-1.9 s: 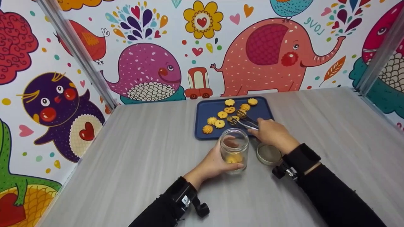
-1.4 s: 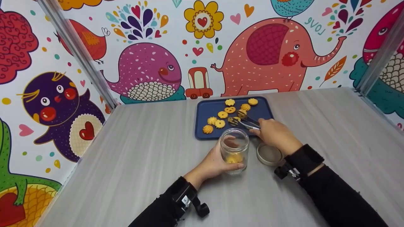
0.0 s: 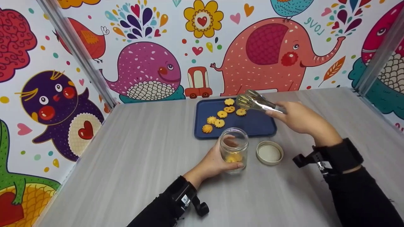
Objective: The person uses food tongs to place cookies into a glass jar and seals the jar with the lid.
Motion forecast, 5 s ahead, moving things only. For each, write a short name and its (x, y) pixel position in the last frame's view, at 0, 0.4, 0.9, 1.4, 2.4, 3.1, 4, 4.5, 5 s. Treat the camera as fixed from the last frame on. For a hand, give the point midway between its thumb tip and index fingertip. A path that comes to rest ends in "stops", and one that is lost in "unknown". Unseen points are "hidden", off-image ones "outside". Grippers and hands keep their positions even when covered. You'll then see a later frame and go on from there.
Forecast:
metal food tongs: (262, 105) (263, 104) (262, 120) (260, 129) (260, 131) (260, 130) (266, 109) (263, 114) (256, 115)
round golden cookie: (244, 101) (242, 99) (238, 118) (236, 131) (234, 139) (234, 157) stops
right hand: (269, 113) (270, 115) (272, 126) (268, 137) (268, 139) (269, 137) (276, 117) (271, 121) (264, 122)

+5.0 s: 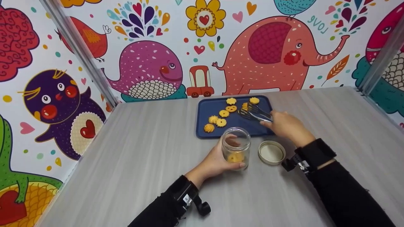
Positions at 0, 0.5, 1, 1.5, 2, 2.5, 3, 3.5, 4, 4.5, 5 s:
metal food tongs: (258, 115) (255, 115) (252, 114) (257, 117) (265, 123) (265, 123) (270, 115) (272, 107) (273, 104) (264, 111) (260, 120)
round golden cookie: (243, 112) (243, 112) (242, 111) (247, 115) (254, 120) (254, 120) (258, 112) (257, 103) (254, 99) (243, 107) (237, 115)
right hand: (267, 122) (262, 121) (259, 121) (264, 126) (273, 133) (274, 133) (279, 127) (281, 120) (281, 118) (275, 126) (269, 132)

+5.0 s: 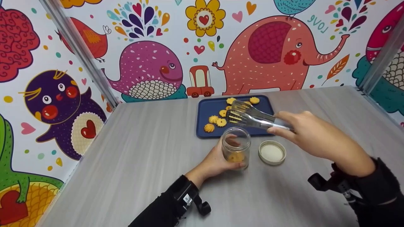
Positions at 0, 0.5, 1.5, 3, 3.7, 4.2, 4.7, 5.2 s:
metal food tongs: (259, 120) (258, 130) (260, 134) (262, 127) (275, 107) (278, 108) (273, 103) (266, 99)
round golden cookie: (237, 115) (235, 129) (238, 135) (237, 146) stops
right hand: (269, 131) (268, 141) (269, 146) (273, 137) (285, 120) (287, 121) (279, 113) (271, 110)

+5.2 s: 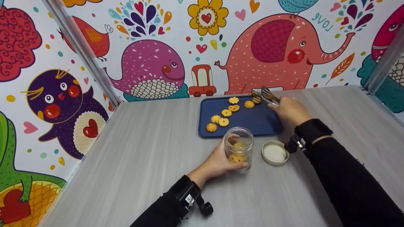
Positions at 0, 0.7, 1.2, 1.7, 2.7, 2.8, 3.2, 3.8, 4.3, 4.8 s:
metal food tongs: (269, 98) (268, 101) (268, 101) (270, 102) (275, 96) (275, 96) (272, 97) (272, 100) (267, 114) (263, 127)
scalloped golden cookie: (257, 100) (258, 99) (259, 100) (260, 100) (263, 94) (261, 93) (255, 91) (252, 93) (244, 111) (240, 125)
right hand: (274, 110) (272, 111) (273, 111) (275, 112) (281, 109) (281, 109) (278, 110) (279, 111) (276, 123) (272, 136)

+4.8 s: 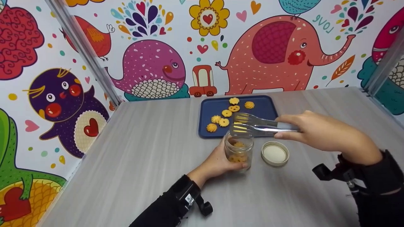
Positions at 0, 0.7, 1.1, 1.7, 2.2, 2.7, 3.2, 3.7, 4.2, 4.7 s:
metal food tongs: (263, 127) (263, 131) (262, 132) (262, 131) (267, 120) (277, 104) (276, 105) (266, 109) (259, 102) (257, 105)
scalloped golden cookie: (241, 125) (241, 132) (240, 135) (235, 155) stops
right hand: (272, 136) (272, 141) (271, 140) (272, 140) (276, 129) (286, 116) (285, 116) (274, 118) (266, 111) (264, 113)

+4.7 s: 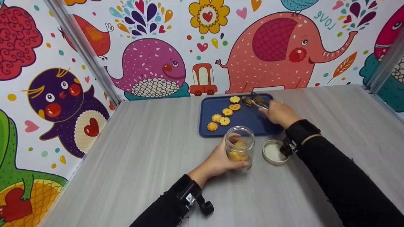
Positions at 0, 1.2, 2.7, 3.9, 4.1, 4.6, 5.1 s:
metal food tongs: (258, 103) (259, 104) (268, 106) (269, 105) (269, 107) (261, 128) (261, 131)
swirled golden cookie: (249, 103) (250, 103) (254, 103) (251, 104) (249, 106) (241, 129) (240, 133)
right hand: (265, 112) (266, 113) (275, 117) (279, 118) (279, 121) (273, 137) (273, 142)

